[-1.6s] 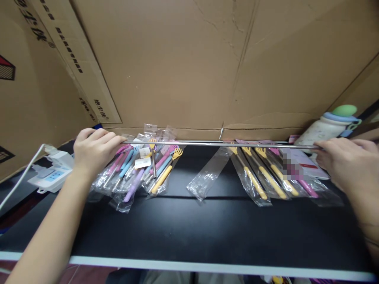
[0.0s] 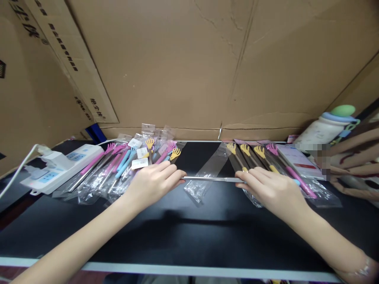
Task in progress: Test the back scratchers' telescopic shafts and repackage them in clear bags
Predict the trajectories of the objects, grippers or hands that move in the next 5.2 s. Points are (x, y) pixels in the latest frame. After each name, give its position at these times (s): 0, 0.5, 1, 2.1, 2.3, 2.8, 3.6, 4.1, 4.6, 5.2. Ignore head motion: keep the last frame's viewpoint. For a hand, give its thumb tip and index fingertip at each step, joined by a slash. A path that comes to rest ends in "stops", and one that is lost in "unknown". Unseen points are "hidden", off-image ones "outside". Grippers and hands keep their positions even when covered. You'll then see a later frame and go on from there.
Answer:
blue telescopic back scratcher: (224, 179) (214, 184) (217, 175) (216, 174) (212, 193) (208, 184) (211, 183) (208, 185) (210, 173) (212, 182)
left hand: (183, 176)/(179, 176) (198, 182)/(191, 182) (152, 173)/(145, 174) (95, 167)/(100, 166) (88, 185)/(108, 176) (138, 180)/(142, 178) (189, 181)/(186, 182) (191, 183)/(186, 182) (167, 165)/(157, 165) (127, 175)/(122, 177)
right hand: (240, 180)/(241, 176) (214, 184)/(219, 184) (272, 176)/(276, 173) (333, 184)/(330, 178) (331, 197)/(322, 193) (278, 184)/(270, 185) (225, 182)/(225, 184) (218, 185)/(210, 182) (248, 177)/(245, 177) (291, 182)/(287, 180)

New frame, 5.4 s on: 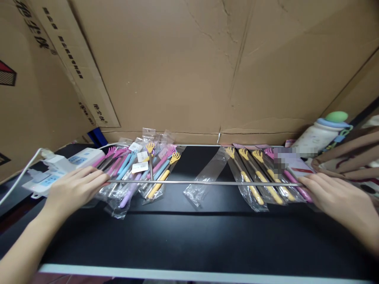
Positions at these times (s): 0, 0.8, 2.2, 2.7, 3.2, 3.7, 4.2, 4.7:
blue telescopic back scratcher: (210, 183) (213, 183) (215, 184) (215, 187) (213, 190) (213, 174) (214, 169) (215, 175)
left hand: (108, 177)/(104, 180) (109, 173)/(110, 174) (190, 180)/(184, 181) (127, 179)/(123, 182) (95, 181)/(92, 186) (105, 165)/(106, 165) (137, 162)/(136, 164) (186, 168)/(179, 174)
right hand: (303, 186)/(299, 180) (306, 186)/(301, 183) (221, 183)/(224, 183) (286, 188)/(289, 185) unknown

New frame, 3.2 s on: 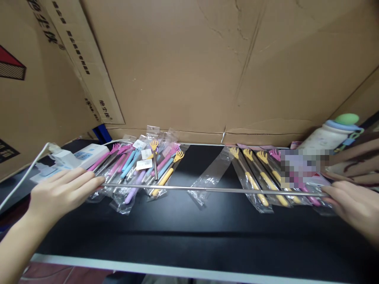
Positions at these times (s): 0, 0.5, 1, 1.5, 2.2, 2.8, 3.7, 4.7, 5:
blue telescopic back scratcher: (218, 190) (218, 174) (219, 169) (221, 175) (216, 169) (217, 173) (217, 176) (215, 177) (233, 157)
left hand: (102, 178)/(99, 182) (112, 162)/(112, 161) (143, 159)/(142, 161) (192, 167)/(185, 173) (187, 167)/(183, 165) (120, 161)/(122, 161) (138, 166)/(140, 166) (196, 175)/(199, 173) (197, 183)/(208, 180)

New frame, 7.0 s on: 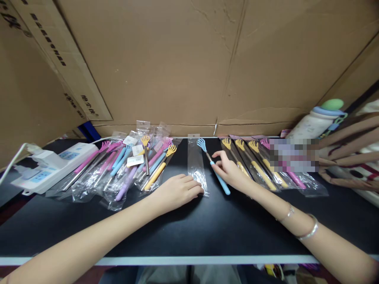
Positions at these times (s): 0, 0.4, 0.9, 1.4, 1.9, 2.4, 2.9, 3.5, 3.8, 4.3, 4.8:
clear plastic bag: (197, 166) (195, 166) (193, 165) (193, 163) (193, 163) (192, 161) (191, 162) (192, 163) (193, 163) (188, 163) (189, 163)
left hand: (199, 194)/(200, 192) (198, 194)/(200, 193) (198, 195)/(201, 188) (196, 188)/(205, 186) (198, 192)/(202, 186) (199, 189)/(195, 188) (198, 186)/(198, 184) (196, 190)/(195, 187) (196, 189)/(193, 188) (197, 189)/(196, 187) (200, 194)/(196, 191)
right hand: (213, 166)/(212, 159) (215, 165)/(215, 165) (213, 169)/(213, 168) stops

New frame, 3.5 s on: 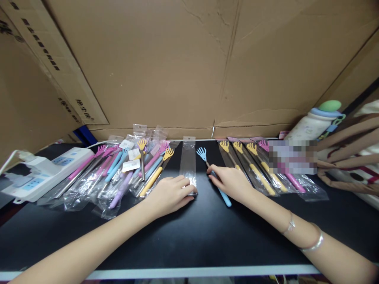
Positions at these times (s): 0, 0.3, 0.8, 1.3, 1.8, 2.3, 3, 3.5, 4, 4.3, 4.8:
blue telescopic back scratcher: (214, 176) (214, 176) (214, 176) (214, 176) (215, 178) (216, 166) (234, 212) (233, 215) (227, 209) (230, 218) (228, 214)
left hand: (192, 195)/(192, 193) (192, 195)/(189, 193) (193, 195)/(192, 192) (196, 200)/(193, 197) (190, 196)/(196, 205) (190, 192)/(194, 190) (190, 191)/(192, 183) (189, 192)/(197, 185) (193, 196)/(195, 181) (194, 198)/(198, 185) (187, 186)/(198, 182)
right hand: (212, 175)/(210, 174) (212, 175)/(211, 174) (211, 175)/(210, 173) (212, 175)/(210, 174) (214, 179)/(212, 174) (213, 164)/(215, 162) (238, 219)/(238, 215) (236, 221)/(237, 220) (231, 214)/(233, 213) (233, 223)/(235, 223) (233, 219)/(233, 218)

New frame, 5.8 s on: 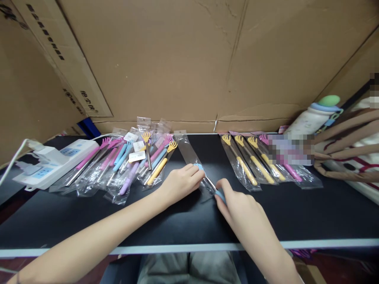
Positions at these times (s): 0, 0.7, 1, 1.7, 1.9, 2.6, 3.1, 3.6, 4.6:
blue telescopic back scratcher: (217, 192) (207, 195) (206, 191) (200, 164) (198, 161) stops
left hand: (201, 177)/(197, 179) (199, 176)/(196, 178) (198, 177)/(196, 178) (199, 177)/(197, 178) (199, 177)/(197, 177) (194, 180)/(198, 180) (200, 194)/(193, 183) (193, 179)/(192, 179) (195, 176)/(195, 177)
right hand: (220, 196)/(220, 193) (226, 245)/(212, 221) (219, 227)/(209, 218) (208, 184)/(207, 182) (205, 182)/(206, 177) (204, 180)/(205, 178) (210, 194)/(207, 182) (206, 177)/(208, 178) (206, 177)/(203, 178)

